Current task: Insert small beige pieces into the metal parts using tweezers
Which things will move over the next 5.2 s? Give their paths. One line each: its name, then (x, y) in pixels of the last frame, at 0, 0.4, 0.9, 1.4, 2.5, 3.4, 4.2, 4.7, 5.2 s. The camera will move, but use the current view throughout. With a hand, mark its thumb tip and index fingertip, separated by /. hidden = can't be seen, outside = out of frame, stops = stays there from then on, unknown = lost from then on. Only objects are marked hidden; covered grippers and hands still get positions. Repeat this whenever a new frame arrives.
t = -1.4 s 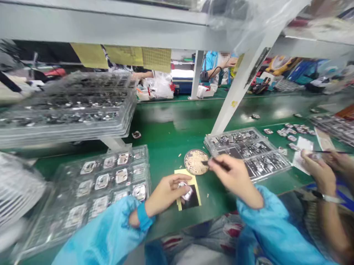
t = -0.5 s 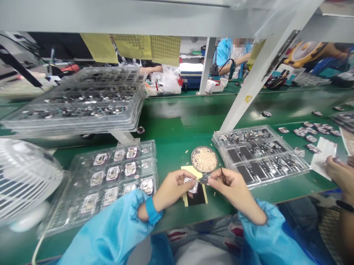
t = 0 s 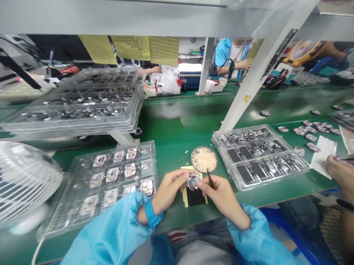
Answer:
black tweezers: (211, 180) (212, 176) (212, 176) (207, 173) (212, 188) (227, 201) (205, 176) stops
left hand: (190, 173)/(196, 173) (195, 185)/(197, 170) (195, 183)/(197, 169) (197, 182)/(198, 171) (193, 176)/(190, 173) (193, 178)/(190, 172) (194, 181)/(196, 174) stops
right hand: (198, 182)/(200, 189) (200, 178)/(204, 188) (200, 178)/(205, 186) (196, 178)/(197, 174) (210, 190)/(207, 188) (208, 196)/(202, 193) (194, 179)/(194, 176) (193, 177)/(196, 181) (194, 175)/(195, 179)

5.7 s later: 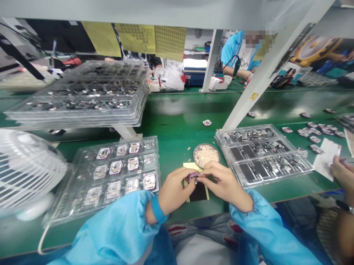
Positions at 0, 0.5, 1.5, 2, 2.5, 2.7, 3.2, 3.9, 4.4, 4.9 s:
black tweezers: (211, 177) (209, 180) (222, 171) (216, 168) (220, 169) (224, 172) (229, 173) (211, 170) (217, 171) (212, 174)
small purple-rimmed metal casing: (194, 176) (193, 176) (169, 138) (159, 122) stops
small purple-rimmed metal casing: (207, 122) (207, 122) (207, 122) (212, 119) (212, 121) (228, 124) (230, 159) (192, 170) stops
left hand: (194, 178)/(201, 174) (193, 180)/(200, 176) (183, 121)/(179, 116) (199, 124)/(194, 119) (202, 123)/(192, 121) (207, 129)/(198, 123) (203, 154)/(203, 154) (192, 171)/(196, 172) stops
right hand: (201, 179)/(199, 176) (201, 180)/(196, 179) (221, 174)/(215, 182) (214, 177)/(212, 181) (217, 178)/(215, 182) (217, 174)/(214, 173) (217, 173)/(213, 175) (202, 174)/(201, 172) (205, 172)/(204, 172) (202, 174)/(200, 173)

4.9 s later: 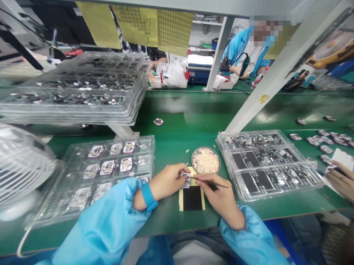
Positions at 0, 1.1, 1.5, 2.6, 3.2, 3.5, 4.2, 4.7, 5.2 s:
black tweezers: (210, 183) (211, 187) (228, 198) (262, 152) (221, 181) (221, 179) (221, 178) (216, 175) (214, 178)
small purple-rimmed metal casing: (185, 180) (185, 180) (190, 183) (201, 183) stops
small circuit board: hidden hidden hidden (248, 151) (203, 182) (203, 180) (202, 179) hidden hidden
left hand: (186, 177)/(191, 176) (185, 179)/(190, 176) (192, 181)/(198, 174) (202, 173)/(203, 174) (204, 189)/(207, 171) (203, 189)/(204, 172) (206, 185)/(205, 173) (202, 182)/(205, 173) (200, 183)/(204, 178)
right hand: (199, 181)/(198, 180) (198, 187)/(196, 184) (218, 198)/(215, 200) (247, 153)/(249, 152) (208, 184)/(208, 189) (209, 183)/(210, 188) (206, 181)/(209, 178) (202, 179)/(204, 177) (201, 179)/(202, 181)

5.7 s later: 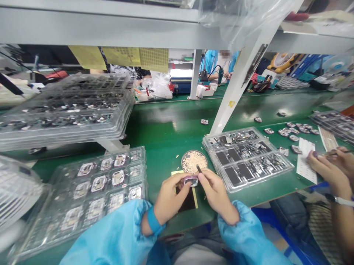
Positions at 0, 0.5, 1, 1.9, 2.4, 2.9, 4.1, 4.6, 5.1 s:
black tweezers: (200, 172) (202, 182) (199, 172) (197, 175) (204, 167) (210, 184) (198, 179) stops
small purple-rimmed metal casing: (190, 180) (187, 180) (184, 178) (182, 178) (181, 175) hidden (151, 130) stops
small purple-rimmed metal casing: (205, 121) (205, 121) (205, 121) (205, 121) (205, 121) (205, 121) (169, 181) stops
left hand: (189, 182)/(194, 176) (188, 183)/(193, 177) (185, 180)/(190, 175) (184, 180)/(190, 174) (180, 176)/(183, 174) (182, 129)/(178, 126) (175, 181)/(180, 179) stops
right hand: (199, 174)/(193, 179) (195, 183)/(191, 180) (193, 175)/(194, 178) (191, 177)/(190, 179) (201, 167)/(197, 168) (208, 182)/(204, 191) (192, 181)/(192, 181) (190, 181)/(190, 181) (189, 181)/(189, 180)

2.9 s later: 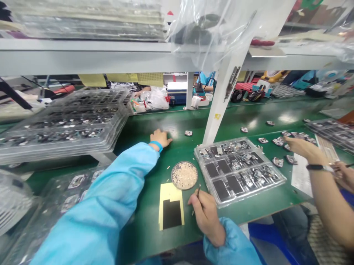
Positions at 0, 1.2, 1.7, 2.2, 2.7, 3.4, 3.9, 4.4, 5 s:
black tweezers: (196, 199) (185, 194) (188, 193) (186, 193) (187, 192) (183, 196) (187, 196) (186, 199) (188, 199)
small purple-rimmed metal casing: (188, 132) (155, 198) stops
left hand: (175, 140)/(171, 137) (163, 195)/(168, 192) (162, 196)/(169, 192) (163, 196)/(169, 191) (162, 197)/(169, 192) (162, 197)/(169, 191) (164, 191)/(172, 184) stops
right hand: (193, 197)/(190, 206) (179, 195)/(179, 195) (177, 195)/(178, 195) (176, 196)/(177, 194) (177, 193)/(178, 195) (172, 197)/(172, 196) (177, 196)/(176, 193) (176, 199)/(174, 197) (177, 200)/(177, 197)

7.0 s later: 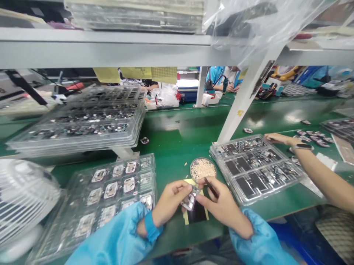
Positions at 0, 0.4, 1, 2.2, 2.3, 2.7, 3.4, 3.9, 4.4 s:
black tweezers: (211, 188) (215, 188) (211, 185) (212, 184) (207, 184) (203, 182) (202, 182) (210, 177) (204, 188)
small purple-rimmed metal casing: (189, 200) (192, 191) (194, 189) (193, 187) (193, 187) (193, 188) (191, 188) (195, 191) (193, 190)
left hand: (195, 186)/(192, 194) (189, 183)/(195, 183) (194, 196)/(195, 181) (196, 194)/(194, 180) (196, 195)/(195, 180) (195, 193)/(197, 184) (195, 191)/(197, 184) (193, 187)/(197, 181) (193, 187)/(197, 182)
right hand: (198, 194)/(198, 184) (202, 192)/(202, 193) (200, 188)/(204, 200) (197, 188)/(202, 190) (196, 189)/(200, 183) (193, 188)/(195, 185) (190, 185)/(194, 190) (201, 177)/(198, 181) (195, 190)/(193, 188)

